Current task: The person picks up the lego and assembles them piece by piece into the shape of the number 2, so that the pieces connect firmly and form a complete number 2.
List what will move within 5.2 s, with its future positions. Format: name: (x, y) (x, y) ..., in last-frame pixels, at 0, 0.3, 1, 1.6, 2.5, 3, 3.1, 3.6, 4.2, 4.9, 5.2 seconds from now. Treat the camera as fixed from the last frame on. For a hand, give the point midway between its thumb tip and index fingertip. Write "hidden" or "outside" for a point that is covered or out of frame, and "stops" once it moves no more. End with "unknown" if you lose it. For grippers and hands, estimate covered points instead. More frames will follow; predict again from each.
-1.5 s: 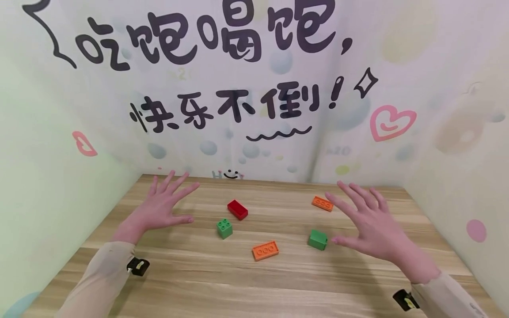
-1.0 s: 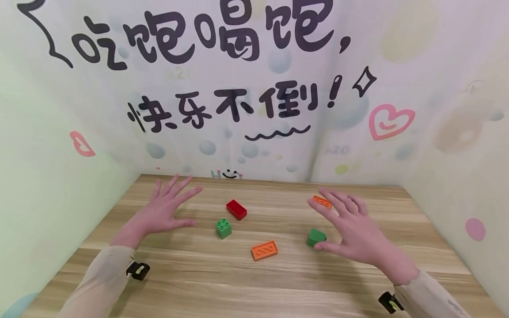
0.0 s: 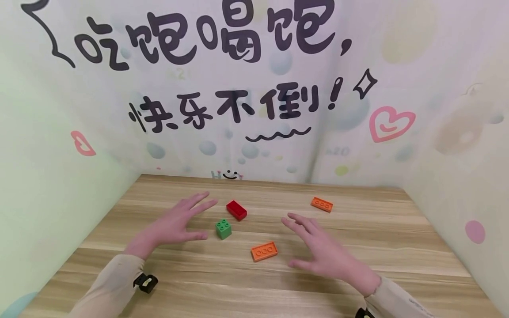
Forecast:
flat orange lego plate: (264, 252) (264, 252) (264, 252) (265, 252) (270, 255) (274, 253) (274, 254) (274, 252) stops
left hand: (213, 218) (215, 221) (222, 225) (223, 225) (226, 227) stops
right hand: (284, 241) (278, 242) (270, 250) (268, 253) (273, 255) (277, 254) (277, 254) (278, 250) (277, 244) (276, 247) (276, 248)

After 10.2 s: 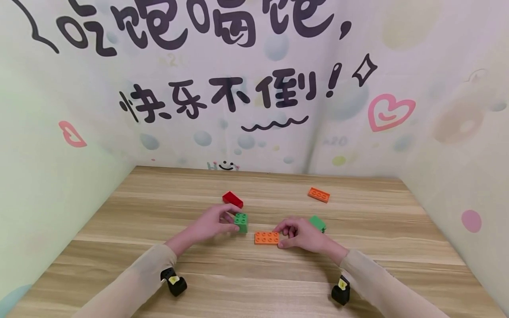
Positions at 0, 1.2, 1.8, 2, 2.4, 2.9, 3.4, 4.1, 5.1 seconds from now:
green square lego brick: (241, 223) (254, 229) (259, 230) stops
left hand: (240, 221) (254, 227) (259, 229) stops

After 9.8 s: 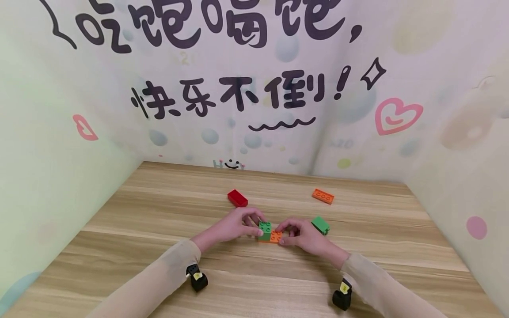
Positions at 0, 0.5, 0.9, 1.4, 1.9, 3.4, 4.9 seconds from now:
left hand: (264, 227) (264, 227) (262, 222) (248, 205) (245, 201) (247, 197) (237, 201)

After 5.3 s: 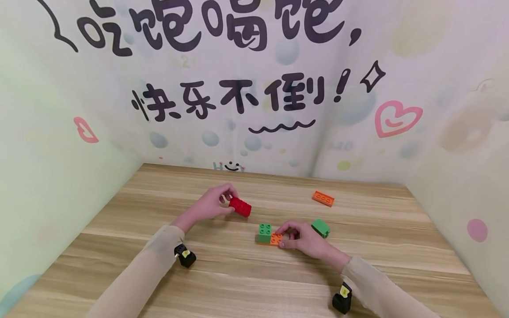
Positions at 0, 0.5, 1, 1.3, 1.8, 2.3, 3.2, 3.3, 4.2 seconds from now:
red rectangular lego brick: (240, 207) (242, 205) (244, 205) (245, 207) (251, 210) (258, 211) (267, 219) (268, 220) (272, 225)
left hand: (235, 203) (238, 203) (238, 203) (240, 205) (245, 208) (251, 209) (259, 217) (260, 219) (264, 224)

